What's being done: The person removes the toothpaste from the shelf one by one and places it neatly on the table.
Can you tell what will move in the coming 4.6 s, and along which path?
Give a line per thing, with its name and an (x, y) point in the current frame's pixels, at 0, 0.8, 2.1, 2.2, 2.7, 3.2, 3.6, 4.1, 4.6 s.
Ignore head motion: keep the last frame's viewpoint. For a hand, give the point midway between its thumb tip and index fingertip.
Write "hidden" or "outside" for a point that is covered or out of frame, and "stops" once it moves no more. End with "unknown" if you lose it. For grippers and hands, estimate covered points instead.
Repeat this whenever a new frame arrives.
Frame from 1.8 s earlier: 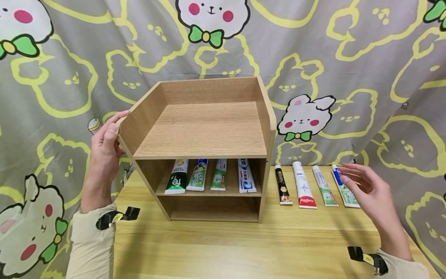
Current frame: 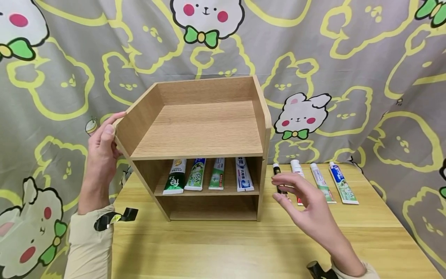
white and blue toothpaste tube: (243, 174) (243, 174) (235, 176) (235, 176) (236, 176) (237, 180) (238, 188) (239, 194) (243, 197)
right hand: (276, 190) (231, 187) (232, 183) (232, 184) (233, 186) (234, 194) (236, 203) (238, 213) (243, 216)

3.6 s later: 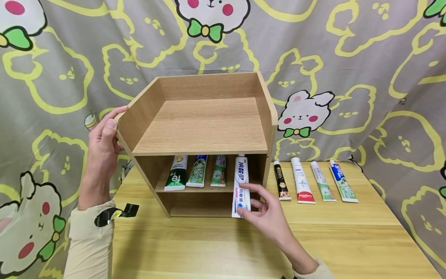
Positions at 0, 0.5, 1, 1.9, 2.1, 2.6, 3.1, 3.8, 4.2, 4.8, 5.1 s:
white and blue toothpaste tube: (241, 186) (242, 191) (247, 195) (266, 199) (270, 201) (282, 202) (289, 205) (295, 209) (295, 213) (294, 221) (293, 224)
right hand: (239, 201) (241, 211) (247, 214) (267, 221) (273, 222) (285, 223) (294, 224) (299, 224) (299, 226) (297, 231) (296, 235)

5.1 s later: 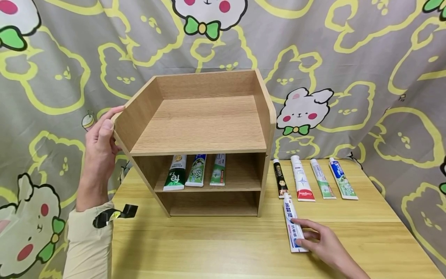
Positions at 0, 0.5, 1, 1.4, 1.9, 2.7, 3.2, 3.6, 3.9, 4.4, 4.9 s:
right hand: (296, 233) (296, 233) (295, 235) (294, 238) (296, 235) (290, 222) (280, 217) (269, 212) (261, 208) (247, 200) (231, 187)

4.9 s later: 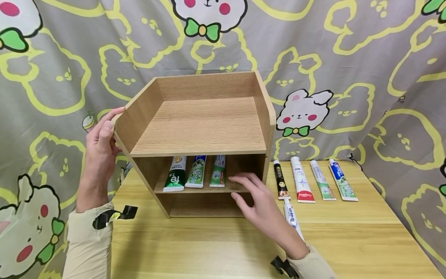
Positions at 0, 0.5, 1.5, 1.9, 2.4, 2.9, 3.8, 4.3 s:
white and green toothpaste tube: (218, 170) (218, 170) (217, 170) (221, 171) (222, 175) (224, 178) (222, 189) (223, 195)
right hand: (231, 188) (221, 177) (212, 171) (214, 172) (220, 176) (221, 183) (222, 201) (223, 209)

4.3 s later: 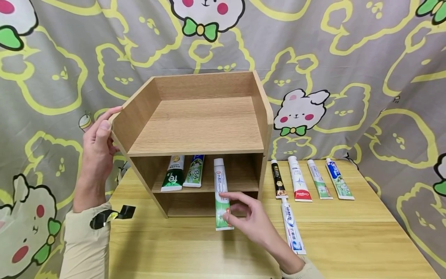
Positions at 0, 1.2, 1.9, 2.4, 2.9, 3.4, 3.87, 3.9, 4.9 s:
white and green toothpaste tube: (222, 195) (243, 200) (258, 200) (277, 199) (288, 201) (297, 203) (303, 206) (303, 206) (311, 219)
right hand: (221, 208) (246, 218) (261, 219) (281, 219) (294, 217) (303, 219) (309, 220) (309, 220) (316, 228)

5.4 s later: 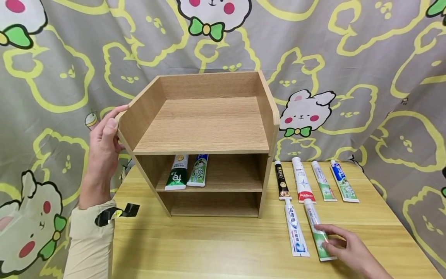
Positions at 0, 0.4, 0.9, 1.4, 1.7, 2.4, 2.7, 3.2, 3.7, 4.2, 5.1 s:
right hand: (321, 238) (320, 240) (320, 241) (320, 243) (321, 243) (325, 239) (322, 233) (307, 223) (287, 213) (268, 207) (236, 194)

